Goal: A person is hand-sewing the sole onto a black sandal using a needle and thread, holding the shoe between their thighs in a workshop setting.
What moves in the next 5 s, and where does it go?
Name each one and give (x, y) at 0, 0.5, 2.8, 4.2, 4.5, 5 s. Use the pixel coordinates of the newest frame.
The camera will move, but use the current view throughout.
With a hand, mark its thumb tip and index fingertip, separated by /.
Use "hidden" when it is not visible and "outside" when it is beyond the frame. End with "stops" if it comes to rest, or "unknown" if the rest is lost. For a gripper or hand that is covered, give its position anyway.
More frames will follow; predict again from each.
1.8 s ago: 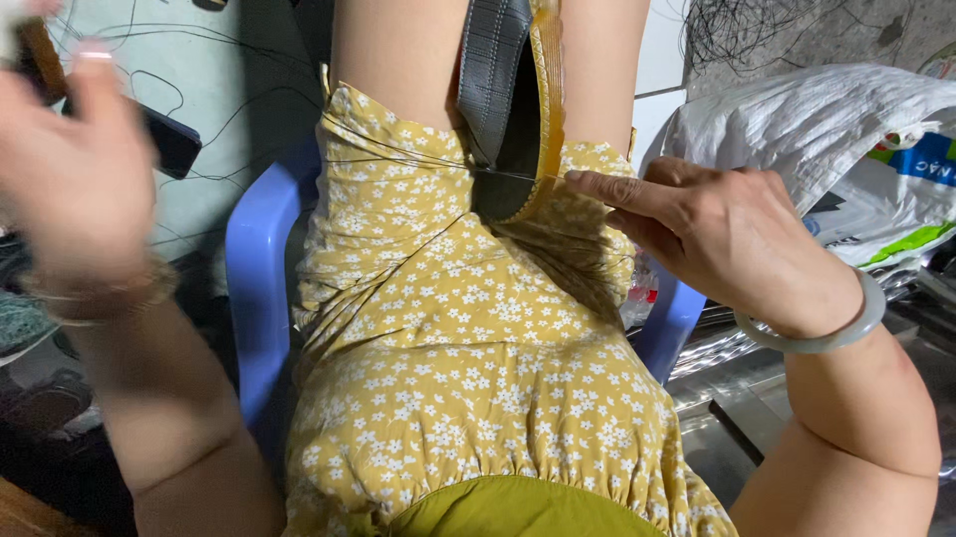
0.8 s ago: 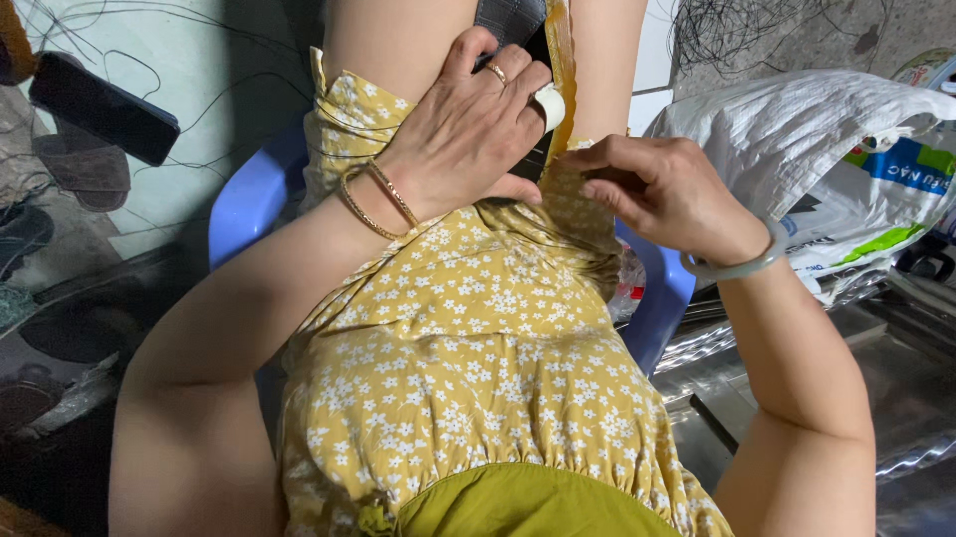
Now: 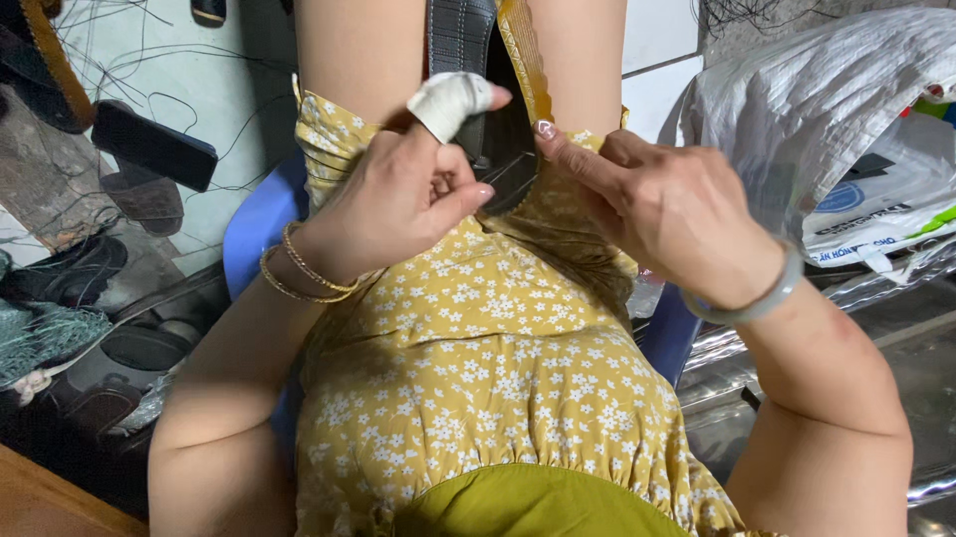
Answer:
black sandal with amber sole: (493, 75) (469, 82) (463, 70) (520, 110) (507, 84) (492, 118)
wooden-handled sewing awl needle: (575, 172) (662, 277) (509, 57) (587, 254) (565, 230) (562, 246)
black sewing thread: (485, 167) (563, 198) hidden (352, 159) (408, 210) (503, 298)
left hand: (486, 200)/(499, 100) (472, 152)/(515, 127) unknown
right hand: (577, 195)/(544, 140) (644, 303)/(628, 223) (488, 93)/outside (590, 274)/(558, 228) (557, 247)/(537, 219) (565, 255)/(574, 254)

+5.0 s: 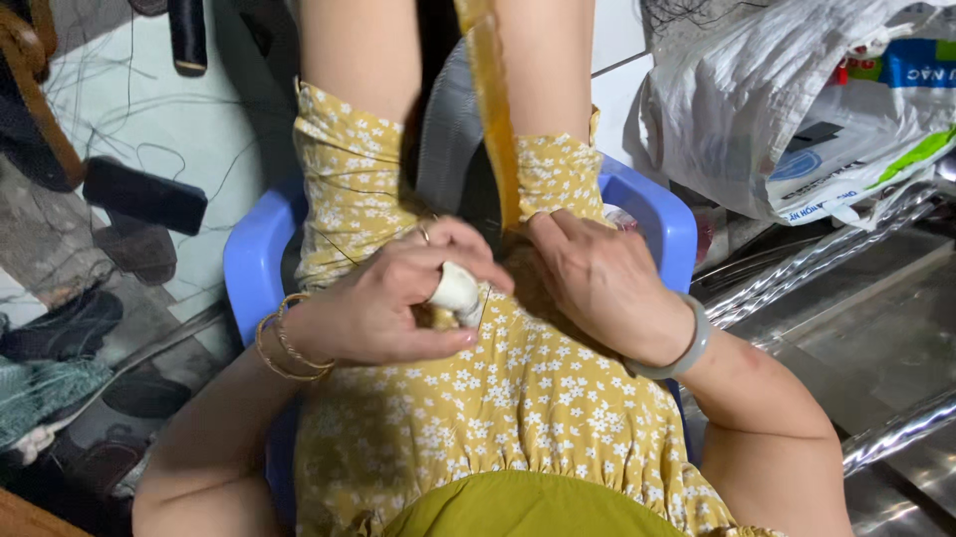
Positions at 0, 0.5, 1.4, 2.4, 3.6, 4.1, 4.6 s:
wooden-handled sewing awl needle: (538, 243) (527, 239) (564, 275) (608, 223) hidden hidden hidden
black sewing thread: (485, 298) (477, 229) (521, 258) (371, 127) hidden hidden (367, 204)
left hand: (482, 316)/(489, 290) (467, 257)/(461, 224) (416, 227)/(390, 214) (258, 103)/(302, 89) (506, 263)/(454, 244) (496, 244)/(458, 246) (214, 212)/(155, 203)
right hand: (541, 252)/(550, 249) (534, 255)/(515, 213) (523, 309)/(543, 259) (561, 235)/(584, 244) unknown

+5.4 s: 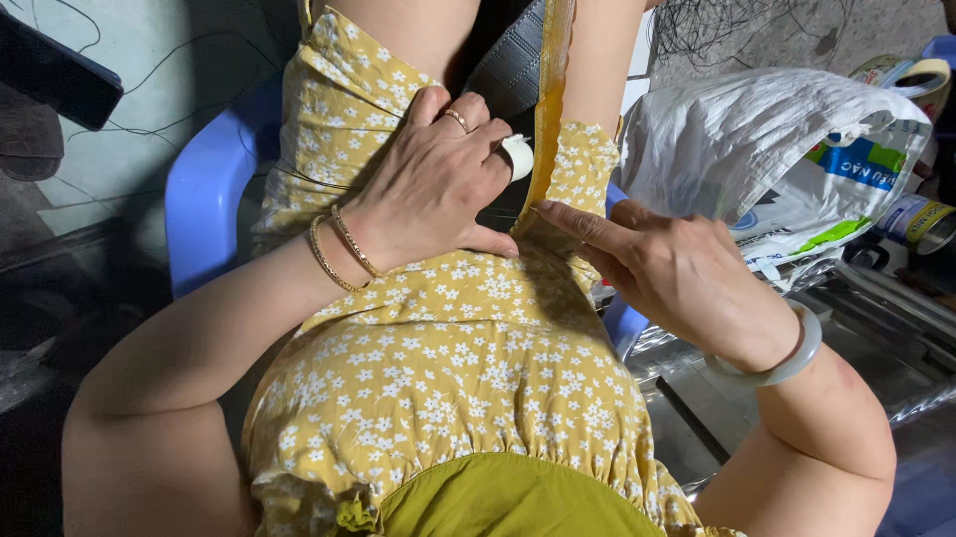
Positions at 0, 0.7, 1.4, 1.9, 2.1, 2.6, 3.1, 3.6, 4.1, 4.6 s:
wooden-handled sewing awl needle: (575, 236) (558, 225) (577, 237) (627, 325) (649, 268) (661, 256) (599, 228) (652, 236) (772, 215) (583, 228)
black sewing thread: hidden hidden (485, 213) (530, 264) (436, 176) (576, 189) (438, 198) (398, 170) (585, 212) (408, 184)
left hand: (511, 264)/(486, 179) (514, 256)/(480, 199) (496, 241)/(517, 170) (442, 171)/(464, 172) (391, 126)/(375, 60) (512, 231)/(521, 205) (409, 223)/(397, 191) outside (514, 273)/(468, 243) (291, 142)/(263, 80)
right hand: (591, 256)/(547, 207) (547, 241)/(559, 223) (593, 254)/(556, 193) (633, 338)/(622, 329) (618, 300)/(617, 274) (631, 275)/(619, 199) (570, 216)/(565, 192) (701, 182)/(686, 227) (714, 188)/(721, 220) (598, 248)/(555, 197)

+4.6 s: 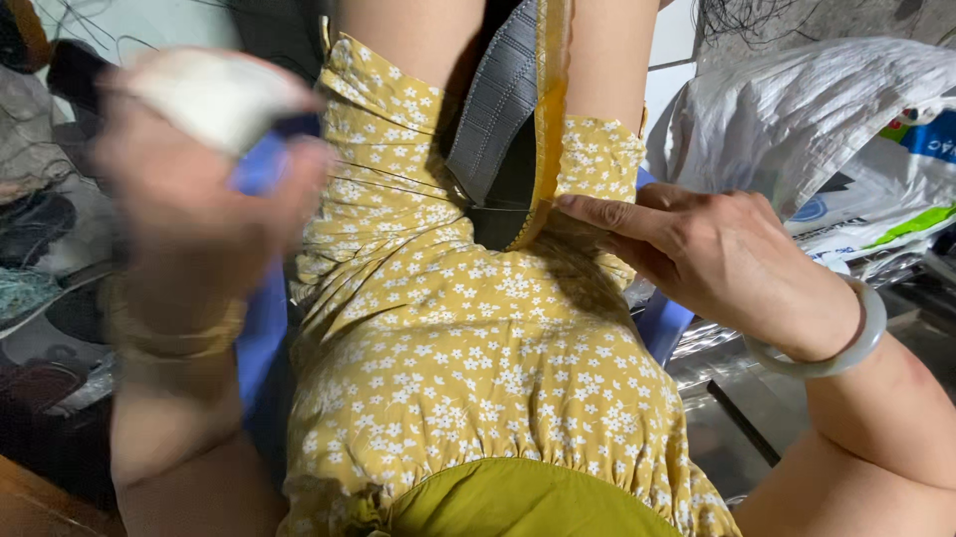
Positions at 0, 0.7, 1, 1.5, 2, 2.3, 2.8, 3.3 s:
black sandal with amber sole: (515, 112) (526, 94) (528, 84) (520, 97) (519, 108) (517, 107) (524, 112) (524, 112)
wooden-handled sewing awl needle: (597, 227) (596, 225) (595, 220) (593, 218) (570, 219) (730, 276) (665, 247) (609, 259)
black sewing thread: (418, 191) (347, 161) (347, 161) (347, 161) (513, 204) (605, 220) (452, 168) (553, 219)
left hand: (302, 160)/(272, 105) (530, 253)/(488, 165) (537, 240)/(506, 163) (518, 211)/(492, 227) (503, 241)/(513, 194) (529, 218)/(547, 169) (401, 158)/(349, 107) (505, 225)/(519, 209)
right hand: (615, 247)/(566, 196) (616, 249)/(564, 198) (607, 237)/(561, 194) (585, 237)/(579, 212) (569, 230)/(554, 178) (746, 295)/(688, 247) (598, 308)/(625, 228) (557, 278)/(571, 256)

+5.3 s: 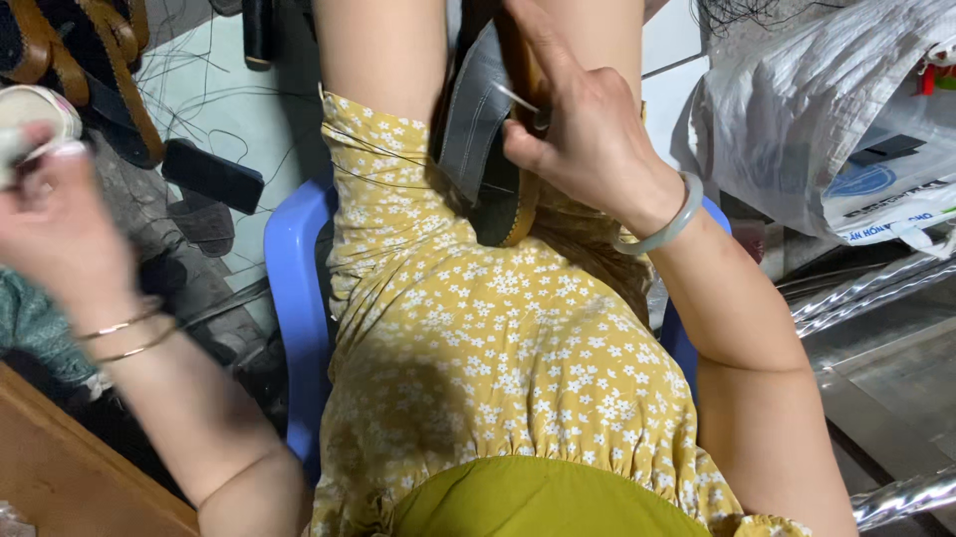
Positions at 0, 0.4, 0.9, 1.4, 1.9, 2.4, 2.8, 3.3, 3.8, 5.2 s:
black sandal with amber sole: (490, 119) (496, 119) (483, 120) (504, 108) (509, 103) (480, 112) (480, 112) (467, 117) stops
wooden-handled sewing awl needle: (529, 107) (541, 147) (623, 153) (571, 220) (567, 220) (557, 220) (545, 217) (695, 264) (567, 238) (633, 204)
black sewing thread: (388, 176) (391, 168) (397, 211) (341, 215) (341, 215) (429, 212) (499, 210) (582, 227) (437, 186) hidden
left hand: (140, 128)/(115, 113) (501, 245)/(464, 245) (265, 213)/(246, 197) (527, 255)/(470, 180) (532, 241)/(488, 168) (492, 231)/(465, 241) (491, 238)/(477, 209) (502, 210)/(525, 173) (404, 193)/(374, 155) unknown
right hand: (520, 130)/(518, 3) (530, 160)/(535, 49) (610, 181)/(579, 134) (590, 240)/(537, 196) (588, 235)/(538, 194) (562, 225)/(574, 228) (540, 223)/(524, 182) (708, 288)/(655, 227) (534, 261)/(558, 229) (581, 215)/(604, 229)

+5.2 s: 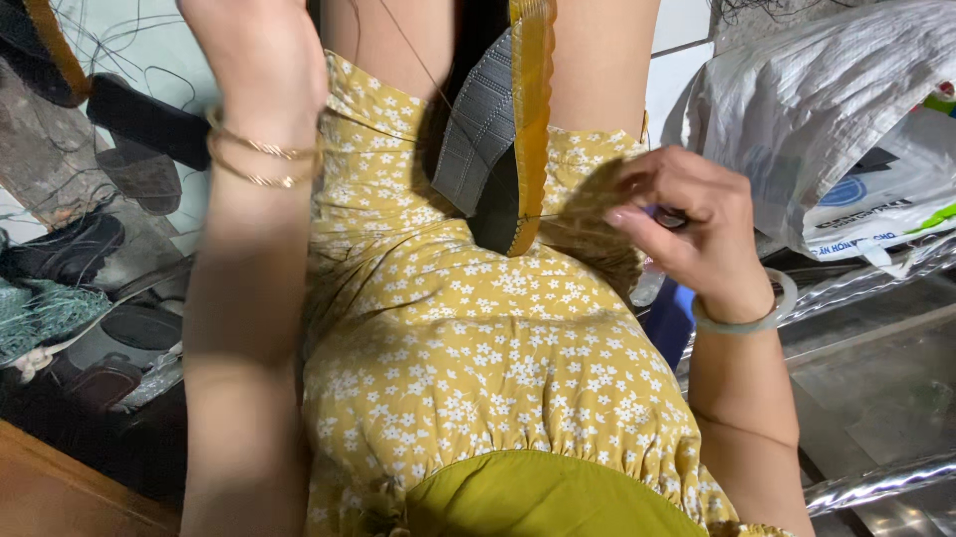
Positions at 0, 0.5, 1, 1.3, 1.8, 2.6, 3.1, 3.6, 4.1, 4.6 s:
black sandal with amber sole: (499, 119) (499, 119) (499, 119) (528, 98) (537, 93) (526, 105) (510, 96) (511, 105) stops
wooden-handled sewing awl needle: (665, 216) (759, 193) (605, 213) (597, 216) (597, 198) (582, 198) (654, 301) (610, 252) (955, 96) (719, 185)
black sewing thread: hidden (596, 198) (424, 188) (356, 175) (356, 175) (520, 189) (575, 236) (544, 225) (595, 181) (451, 136)
right hand: (611, 222)/(629, 238) (678, 180)/(689, 204) (627, 237)/(567, 181) (629, 244)/(566, 189) (583, 220)/(556, 198) (590, 215)/(565, 158) (682, 327)/(638, 281) (564, 244)/(564, 244) (871, 107)/(914, 52) (684, 184)/(682, 229)

